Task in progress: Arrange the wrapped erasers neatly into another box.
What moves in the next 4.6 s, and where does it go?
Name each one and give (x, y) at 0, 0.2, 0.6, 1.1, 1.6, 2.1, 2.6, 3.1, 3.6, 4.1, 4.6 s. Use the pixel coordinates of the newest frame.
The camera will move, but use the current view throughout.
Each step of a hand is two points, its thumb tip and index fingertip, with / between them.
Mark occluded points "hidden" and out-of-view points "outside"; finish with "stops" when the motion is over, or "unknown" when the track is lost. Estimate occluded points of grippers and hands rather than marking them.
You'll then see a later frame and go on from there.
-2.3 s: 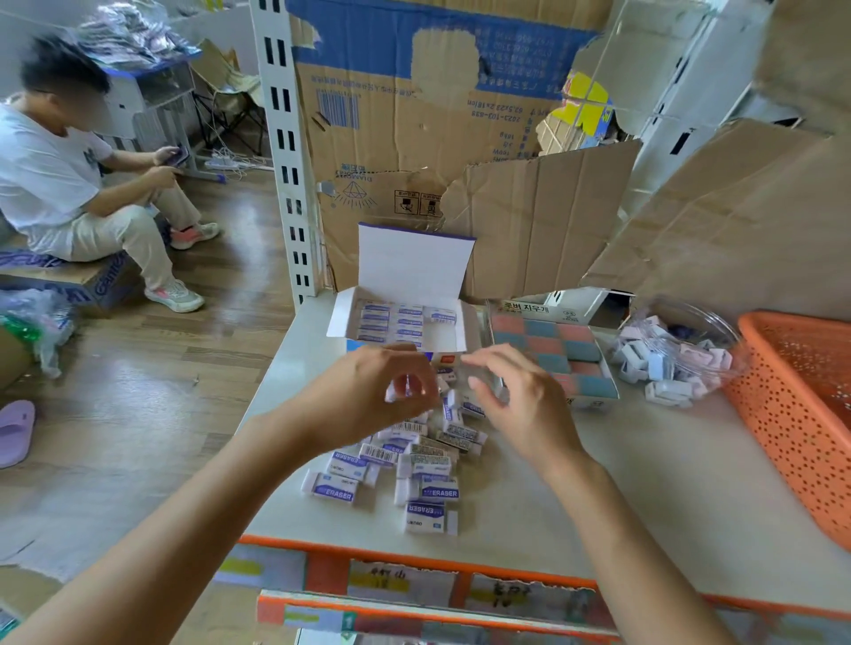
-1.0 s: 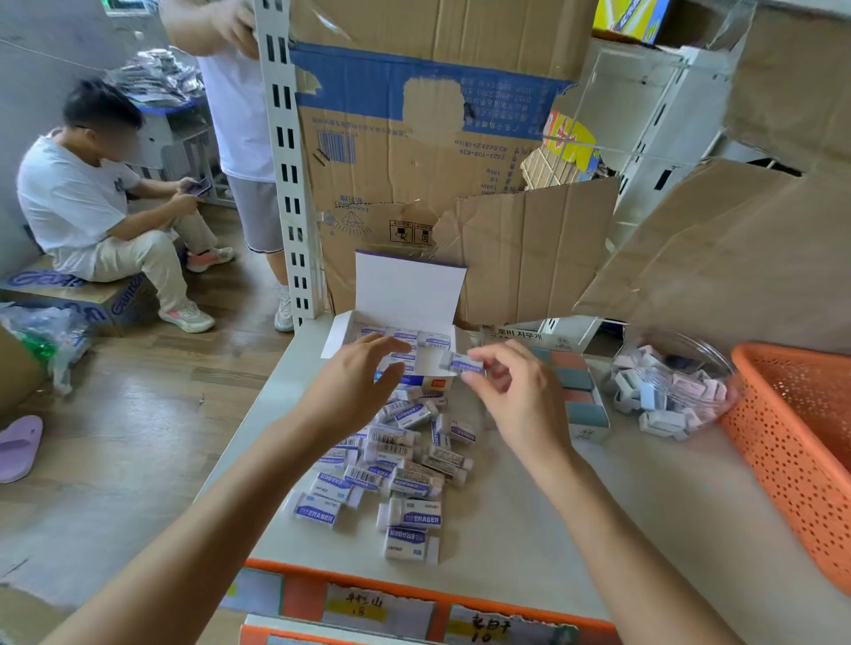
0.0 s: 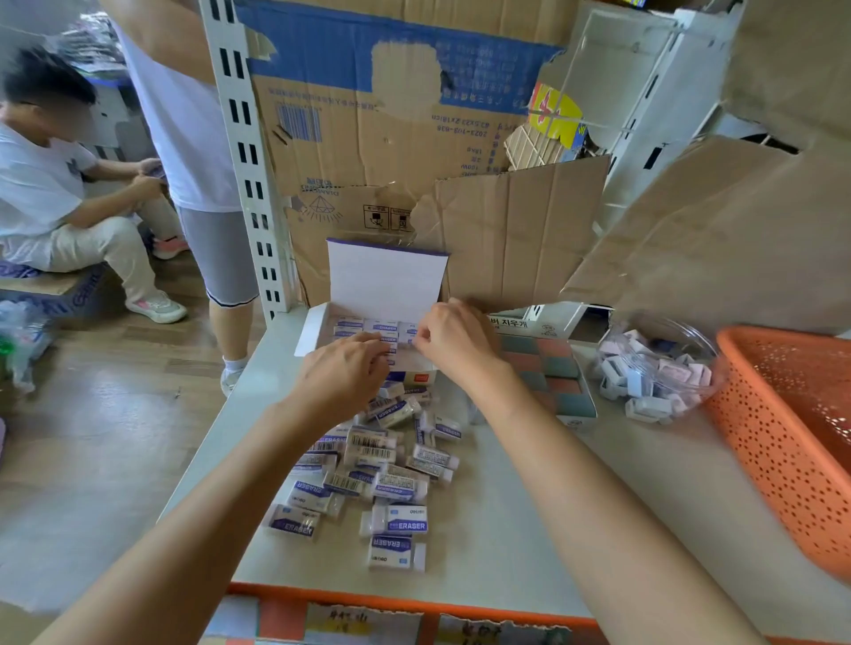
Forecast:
white eraser in purple sleeve: hidden hidden hidden (393, 442) (399, 351) (413, 343) (413, 347) stops
white eraser in purple sleeve: (402, 520) (402, 520) (402, 520) (402, 520) (402, 520) (402, 520) (402, 520) (402, 520) (402, 520) (378, 506) (416, 417)
left hand: (384, 343)/(392, 340) (386, 348)/(394, 340) (422, 447)/(415, 440) (402, 435)/(396, 431) (403, 366)/(395, 368) (380, 339)/(388, 331) (378, 343)/(387, 335) (375, 347)/(381, 348) (398, 359)/(410, 349) (381, 556)/(378, 518) (398, 429)/(397, 413)
right hand: (419, 326)/(424, 335) (426, 338)/(420, 330) (445, 375)/(437, 357) (449, 378)/(436, 362) (400, 375)/(403, 342) (423, 333)/(420, 335) (418, 333)/(418, 338) (425, 347)/(419, 343) (435, 365)/(436, 352) (457, 431)/(450, 410) (400, 417)/(409, 390)

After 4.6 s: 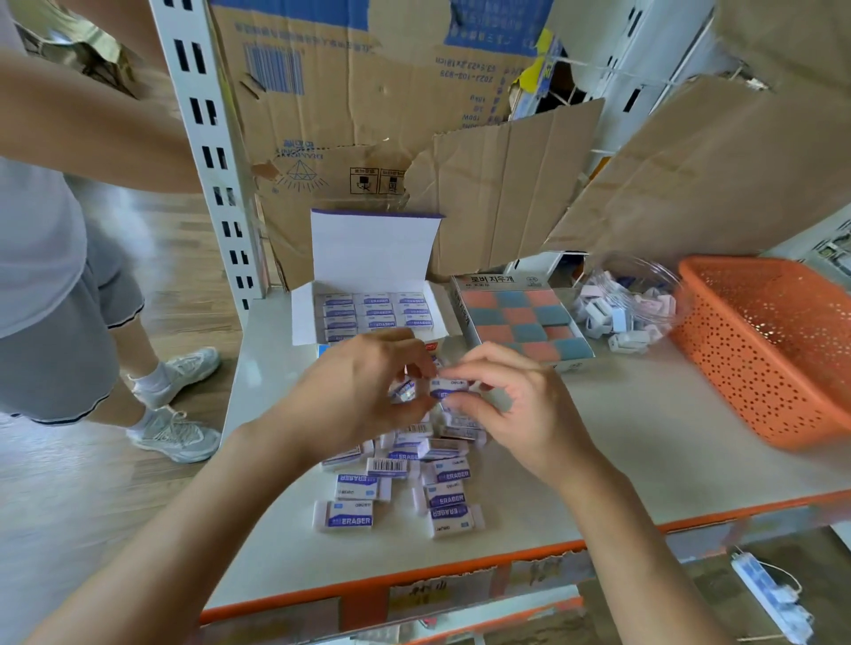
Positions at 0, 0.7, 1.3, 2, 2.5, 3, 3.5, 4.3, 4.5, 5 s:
white eraser in purple sleeve: (449, 387) (420, 323) (417, 331) stops
white eraser in purple sleeve: (441, 493) (441, 493) (441, 493) (441, 493) (462, 506) (436, 370) (448, 321) (414, 340) stops
left hand: (435, 403)/(430, 387) (375, 314)/(379, 301) (378, 313)/(380, 298) (472, 480)/(473, 466) (486, 526)/(486, 496) (458, 364)/(432, 356) (392, 311)/(395, 306) (377, 314)/(376, 320) stops
right hand: (441, 391)/(436, 362) (416, 323)/(411, 309) (420, 324)/(414, 322) (483, 381)/(477, 365) (495, 402)/(485, 390) (448, 398)/(440, 350) (447, 327)/(448, 307) (414, 340)/(419, 329) (410, 340)/(419, 335) (417, 335)/(416, 334)

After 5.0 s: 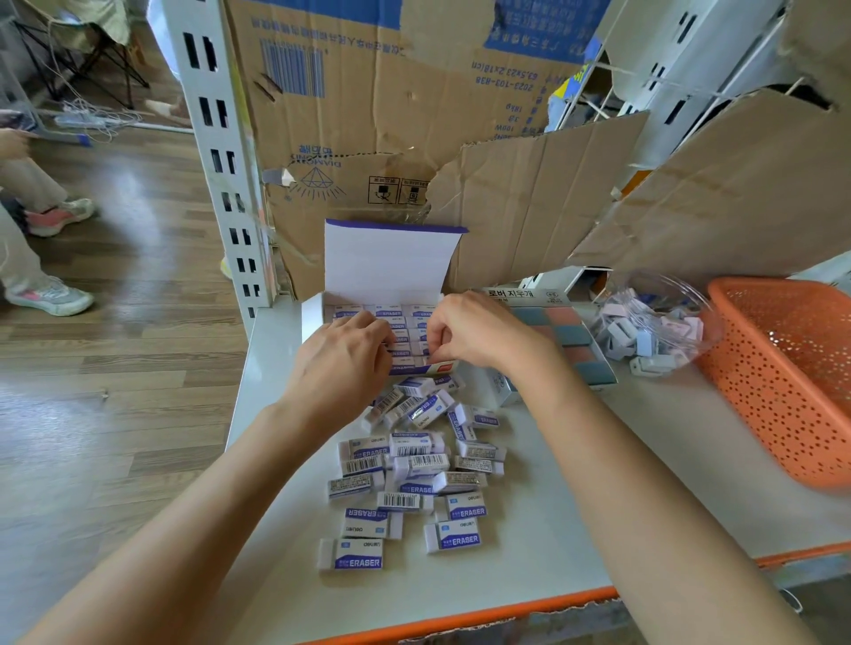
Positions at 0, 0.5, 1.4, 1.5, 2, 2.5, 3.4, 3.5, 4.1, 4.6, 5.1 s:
white eraser in purple sleeve: (383, 403) (400, 393) (437, 373) (432, 362) (372, 314) (340, 305) (347, 312) (347, 312) hidden hidden hidden
white eraser in purple sleeve: hidden hidden hidden hidden (384, 412) (384, 412) (393, 384) (394, 377) (348, 314) (350, 316) hidden
left hand: (391, 333)/(389, 336) (419, 398)/(420, 371) (425, 387)/(420, 355) (421, 378)/(416, 348) (340, 335)/(320, 286) (341, 333)/(321, 288) (371, 386)/(383, 379) (379, 377)/(389, 373) (356, 319)/(354, 298) (355, 309)/(359, 300) (368, 341)/(374, 333)
right hand: (431, 353)/(430, 351) (445, 349)/(443, 349) (456, 371)/(456, 358) (442, 370)/(440, 352) (371, 315)/(375, 304) (353, 301)/(351, 299) (416, 363)/(404, 347) (406, 370)/(395, 357) (439, 341)/(438, 333) (442, 347)/(436, 342) (410, 409)/(398, 387)

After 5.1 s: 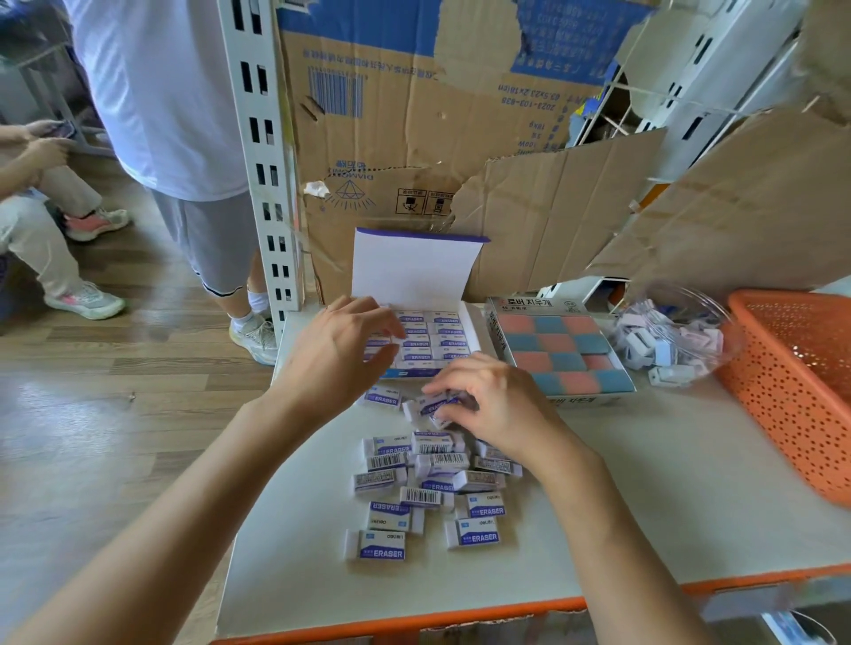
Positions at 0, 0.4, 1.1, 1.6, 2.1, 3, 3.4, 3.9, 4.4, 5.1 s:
white eraser in purple sleeve: (428, 404) (424, 389) (360, 333) (377, 332) (375, 331) hidden hidden hidden hidden (378, 338)
white eraser in purple sleeve: (504, 423) (504, 423) (504, 423) (504, 423) (504, 414) (367, 337) (387, 342) (385, 340) (382, 345) (379, 352)
left hand: (393, 343)/(398, 336) (412, 366)/(411, 348) (377, 340)/(372, 324) (397, 345)/(395, 312) (387, 333)/(391, 309) (377, 337)/(380, 331) (413, 351)/(412, 330) (415, 337)/(413, 312) (444, 357)/(450, 340) (463, 412)/(475, 396)
right hand: (431, 410)/(419, 389) (428, 388)/(424, 382) (490, 354)/(484, 354) (503, 385)/(493, 384) (509, 426)/(499, 404) (471, 361)/(470, 349) (473, 359)/(469, 351) (473, 359)/(470, 348) (502, 380)/(491, 368) (515, 437)/(503, 429)

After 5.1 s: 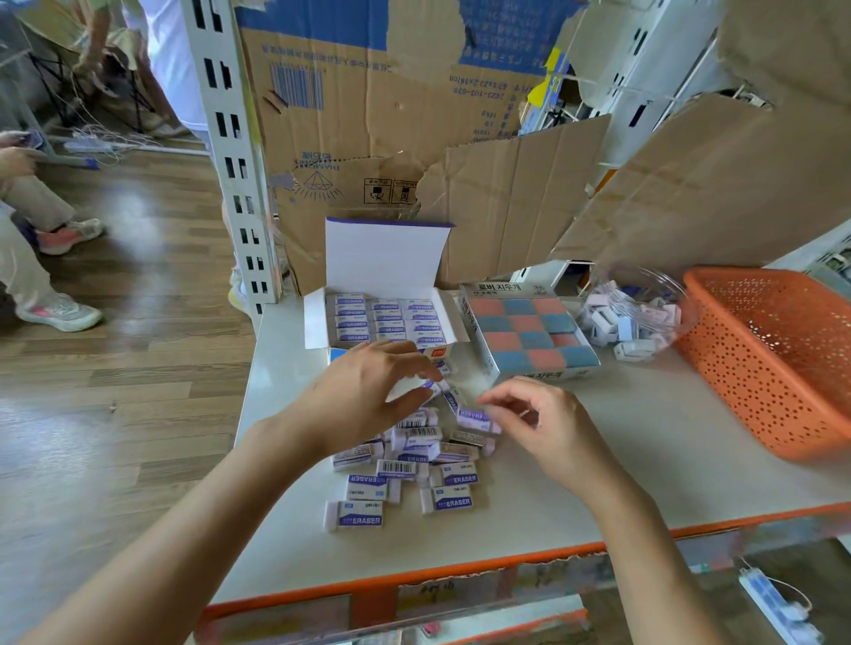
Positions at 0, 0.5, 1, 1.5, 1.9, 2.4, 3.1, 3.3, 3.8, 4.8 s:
white eraser in purple sleeve: (476, 420) (448, 377) (447, 351) (442, 355) (368, 334) (361, 335) (357, 342) stops
white eraser in purple sleeve: (453, 452) (453, 452) (453, 452) (453, 452) (453, 452) (453, 452) (453, 452) (453, 452) (433, 423) (390, 310)
left hand: (435, 387)/(447, 373) (447, 383)/(458, 362) (449, 352)/(441, 337) (452, 367)/(442, 333) (381, 333)/(372, 321) (383, 332)/(387, 321) (416, 358)/(414, 360) (461, 423)/(454, 412) (470, 427)/(465, 426) (372, 327)/(358, 292)
right hand: (486, 410)/(474, 403) (471, 366)/(468, 363) (452, 368)/(461, 343) (455, 353)/(454, 337) (459, 330)/(449, 317) (449, 335)/(437, 329) (460, 350)/(451, 335) (472, 382)/(460, 374) (497, 402)/(477, 393) (391, 304)/(395, 302)

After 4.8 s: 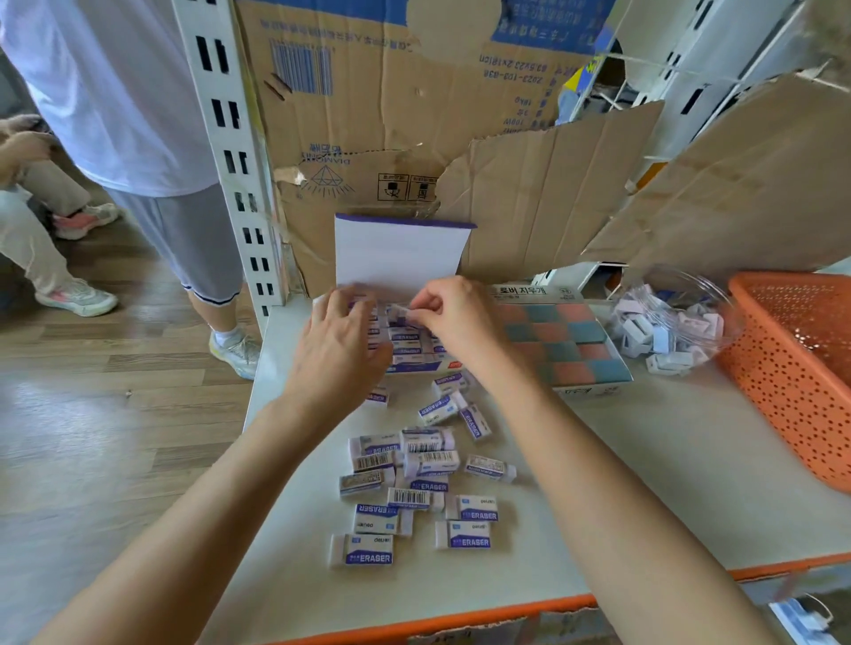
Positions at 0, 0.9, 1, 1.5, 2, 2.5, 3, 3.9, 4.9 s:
white eraser in purple sleeve: (464, 535) (464, 535) (464, 535) (463, 537) (485, 478) (418, 337) (407, 317) stops
white eraser in purple sleeve: (473, 508) (473, 508) (473, 508) (473, 508) (473, 508) (473, 508) (473, 508) (473, 508) (463, 385)
left hand: (385, 335)/(370, 296) (391, 336)/(377, 299) (396, 342)/(391, 311) (452, 429)/(459, 405) (473, 428)/(475, 403) (423, 335)/(420, 319) (430, 321)/(431, 300) (442, 404)/(452, 378) (459, 396)/(463, 371)
right hand: (405, 309)/(409, 307) (433, 310)/(424, 310) (459, 341)/(449, 341) (470, 550)/(470, 526) (480, 500)/(490, 476) (480, 343)/(479, 329) (465, 331)/(461, 316) (479, 445)/(479, 447) (463, 397)/(478, 377)

